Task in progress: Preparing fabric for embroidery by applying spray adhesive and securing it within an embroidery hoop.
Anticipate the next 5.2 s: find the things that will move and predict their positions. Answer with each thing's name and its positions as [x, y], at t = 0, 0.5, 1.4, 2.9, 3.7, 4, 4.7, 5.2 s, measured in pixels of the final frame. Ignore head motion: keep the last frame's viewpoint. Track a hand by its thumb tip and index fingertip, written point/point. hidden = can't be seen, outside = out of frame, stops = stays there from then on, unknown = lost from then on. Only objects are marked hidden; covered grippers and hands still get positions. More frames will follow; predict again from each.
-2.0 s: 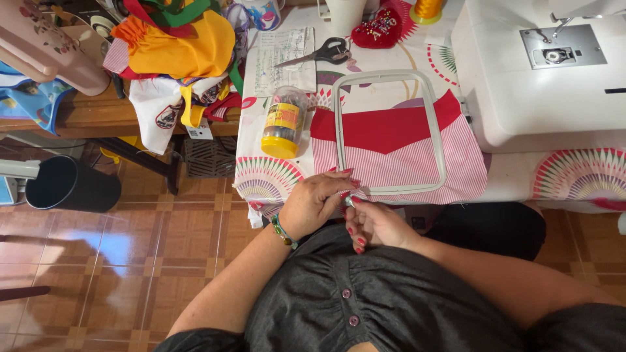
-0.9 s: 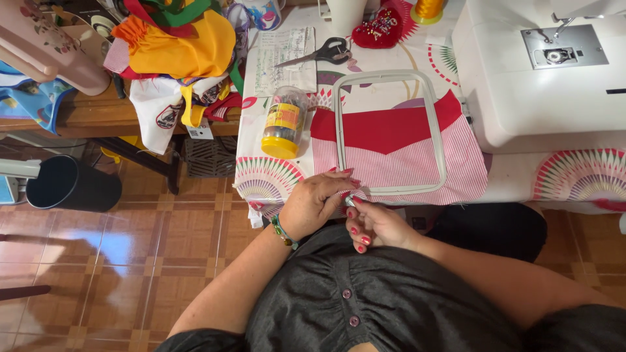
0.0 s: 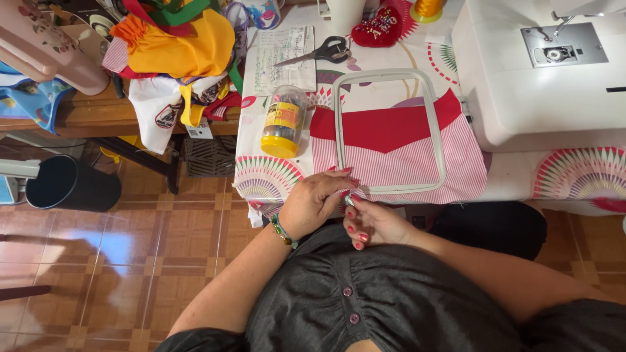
left hand: [345, 189]/[356, 184] [344, 191]/[356, 185] [378, 157]/[353, 117] [373, 158]/[342, 120] [369, 163]/[335, 125] [368, 169]/[333, 126] [369, 166]/[335, 126] [362, 157]/[334, 127]
right hand: [355, 199]/[348, 217] [356, 200]/[349, 216] [435, 108]/[442, 93] [401, 159]/[414, 117] [400, 157]/[412, 118] [401, 158]/[414, 117] [622, 47]/outside [625, 29]/outside

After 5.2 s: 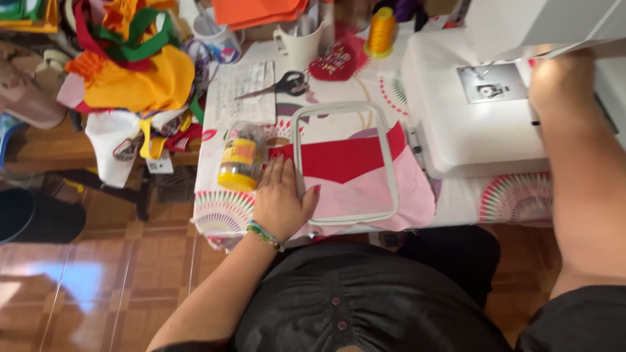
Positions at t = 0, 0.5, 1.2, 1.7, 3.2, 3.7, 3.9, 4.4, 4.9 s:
red and pink striped fabric: [347, 181] [349, 182] [347, 182] [347, 183] [346, 184] [348, 182] [360, 193] [360, 195] [363, 190]
small grey hoop clip: hidden [406, 149] [284, 158] [285, 157] [292, 154] stops
small grey hoop clip: hidden hidden [330, 174] [330, 174] [330, 174] [377, 158] [392, 151] [395, 150] [395, 142]
left hand: [316, 189]/[289, 160] [302, 186]/[289, 168] [302, 187]/[288, 164] [300, 186]/[286, 163] [300, 185]/[285, 157] [332, 184]/[339, 166] [376, 162]/[387, 154] [380, 144]/[396, 144] [376, 142]/[401, 130]
right hand: [541, 68]/[547, 48] [400, 150]/[392, 139] [292, 145]/[280, 154] [292, 146]/[274, 151] [314, 143]/[299, 143] [378, 168]/[374, 158] [397, 151]/[402, 147] [398, 151]/[404, 149] [396, 147]/[399, 142]

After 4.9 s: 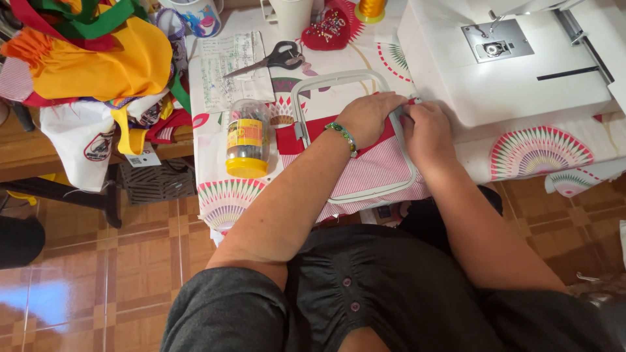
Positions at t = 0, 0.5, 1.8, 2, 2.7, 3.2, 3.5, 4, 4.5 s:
grey plastic embroidery hoop: [353, 137] [354, 138] [357, 140] [357, 140] [357, 140] [358, 142] [363, 148] [391, 141] [502, 122]
red and pink striped fabric: [367, 164] [367, 164] [359, 160] [359, 160] [359, 160] [361, 161] [366, 168] [384, 158] [484, 144]
clear jar with yellow lid: [248, 139] [248, 139] [231, 107] [217, 37] stops
small grey hoop clip: [299, 130] [299, 130] [299, 130] [299, 130] [299, 130] [299, 130] [299, 130] [313, 147] [402, 100]
small grey hoop clip: [401, 111] [397, 117] [399, 116] [399, 116] [399, 116] [399, 116] [399, 116] [414, 84] [531, 94]
long white stabilizer strip: hidden hidden [255, 164] [255, 164] [255, 164] [255, 164] [255, 164] [264, 173] [312, 152]
left hand: [381, 113]/[406, 98] [384, 111]/[404, 100] [251, 105]/[205, 81] [234, 34]/[193, 0] [334, 169]/[316, 126] [339, 203]/[321, 156] [339, 238]/[339, 192] [336, 205]/[337, 170] [432, 150]/[439, 139]
right hand: [402, 117]/[404, 111] [399, 129]/[400, 111] [407, 202]/[395, 187] [409, 200]/[396, 185] [409, 208]/[397, 186] [414, 213]/[403, 190] [413, 205]/[406, 197] [460, 187]/[440, 183] [558, 192]/[543, 185]

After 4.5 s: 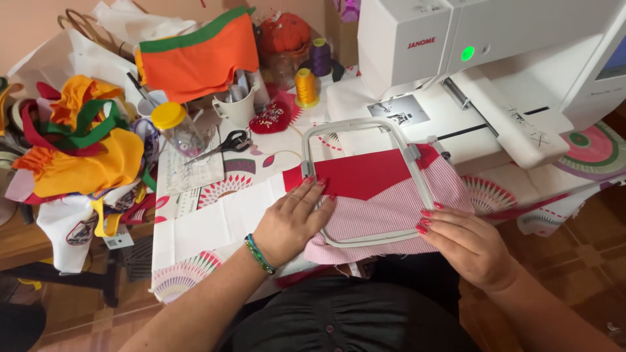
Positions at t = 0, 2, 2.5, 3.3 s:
grey plastic embroidery hoop: [370, 182] [308, 139] stops
red and pink striped fabric: [372, 199] [303, 160] stops
small grey hoop clip: [307, 169] [336, 115] stops
small grey hoop clip: [411, 154] hidden hidden [374, 111]
long white stabilizer strip: [225, 221] [258, 176] stops
left hand: [325, 209]/[333, 199] [275, 263]/[275, 232] [169, 295]/[174, 281] [186, 288]/[182, 272]
right hand: [431, 237]/[420, 232] [405, 220]/[397, 208] [318, 246]/[314, 242] [336, 232]/[346, 244]

